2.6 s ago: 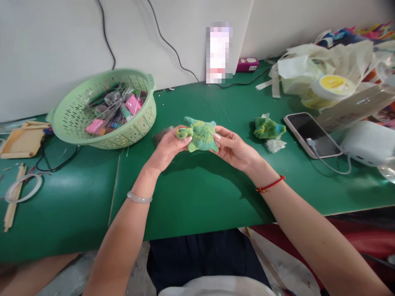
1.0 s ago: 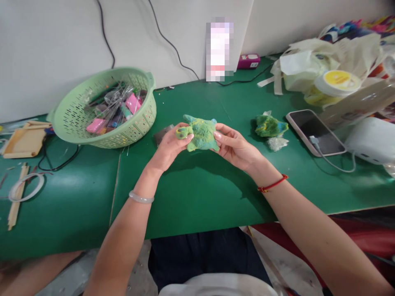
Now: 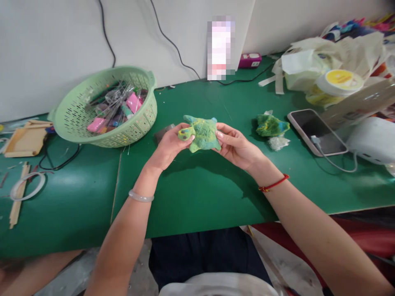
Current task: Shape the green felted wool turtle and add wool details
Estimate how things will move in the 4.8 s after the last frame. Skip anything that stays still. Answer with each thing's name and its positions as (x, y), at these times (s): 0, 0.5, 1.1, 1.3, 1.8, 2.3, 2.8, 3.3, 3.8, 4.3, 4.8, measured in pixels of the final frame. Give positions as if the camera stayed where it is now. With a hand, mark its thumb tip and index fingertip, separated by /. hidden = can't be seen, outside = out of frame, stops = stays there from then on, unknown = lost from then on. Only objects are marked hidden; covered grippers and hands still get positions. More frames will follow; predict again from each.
green felted wool turtle: (203, 133) (203, 134) (208, 135) (209, 134) (209, 135) (208, 136) (211, 136) (209, 138) stops
left hand: (196, 137)/(191, 132) (198, 139)/(191, 133) (196, 148)/(194, 136) (193, 140)/(198, 138) (193, 131)/(191, 135) (195, 138)/(186, 144) (179, 126)/(178, 135) (181, 126)/(176, 144) (190, 133)/(175, 151) (192, 135)/(172, 153) (195, 135)/(171, 153)
right hand: (215, 133)/(214, 128) (215, 133)/(213, 128) (218, 129)/(211, 127) (219, 127)/(212, 125) (218, 127)/(211, 126) (216, 127)/(210, 127) (219, 126)/(213, 124) (217, 128)/(211, 127) (215, 131)/(209, 129) stops

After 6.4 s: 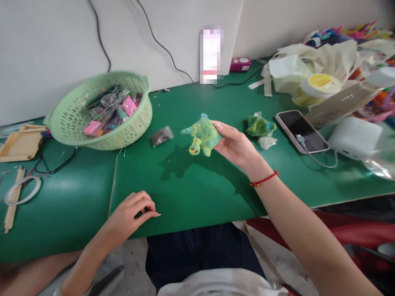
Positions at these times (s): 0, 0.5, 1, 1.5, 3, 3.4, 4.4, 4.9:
green felted wool turtle: (204, 134) (198, 140) (196, 142) (195, 142) (198, 139) (197, 139) (183, 128) (163, 116)
left hand: (156, 209)/(152, 215) (178, 140)/(167, 141) (173, 134)/(165, 136) (179, 139)/(168, 136) (179, 140)/(180, 139) (180, 137)/(177, 137) (177, 124)/(178, 132) (156, 114)/(157, 120)
right hand: (214, 125)/(207, 123) (207, 131)/(201, 130) (204, 133)/(199, 132) (203, 133)/(199, 132) (205, 131)/(200, 130) (206, 130)/(200, 129) (203, 127)/(201, 134) (143, 183)/(141, 180)

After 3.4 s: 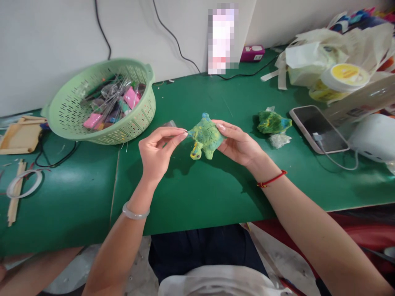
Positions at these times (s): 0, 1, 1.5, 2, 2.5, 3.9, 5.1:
green felted wool turtle: (206, 135) (190, 123) (168, 109) (170, 119) (186, 123) (187, 123) (185, 118)
left hand: (187, 132)/(184, 133) (183, 118)/(184, 127) (160, 107)/(161, 114) (164, 113)/(164, 122) (180, 119)/(186, 128) (180, 119)/(184, 125) (180, 116)/(185, 129)
right hand: (215, 126)/(208, 124) (212, 122)/(209, 129) (146, 180)/(144, 176) (155, 176)/(155, 180) (200, 133)/(194, 136) (203, 136)/(189, 139) (192, 134)/(193, 139)

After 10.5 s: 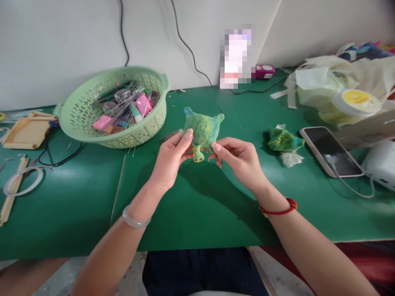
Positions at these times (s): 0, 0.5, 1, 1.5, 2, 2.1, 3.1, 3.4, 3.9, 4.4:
green felted wool turtle: (203, 131) (205, 133) (214, 137) (211, 156) (212, 155) (212, 155) (212, 155) (212, 155) (211, 155) (212, 159)
small plastic bag of dark brown material: (173, 136) (173, 136) (173, 136) (177, 138) (180, 141) (180, 142) (179, 143) hidden hidden hidden
left hand: (198, 129)/(197, 143) (200, 132)/(204, 141) (186, 132)/(186, 130) (182, 145)/(179, 128) (181, 139)/(182, 137) (181, 139)/(182, 139) (181, 136)/(176, 137) (198, 139)/(186, 138) (204, 144)/(193, 141) (208, 148)/(195, 146)
right hand: (210, 145)/(210, 154) (218, 135)/(212, 150) (219, 131)/(219, 147) (211, 142)/(227, 161) (223, 130)/(227, 149) (223, 128)/(226, 149) (225, 130)/(226, 147) (223, 129)/(225, 147) (211, 145)/(212, 144) (207, 148)/(219, 144)

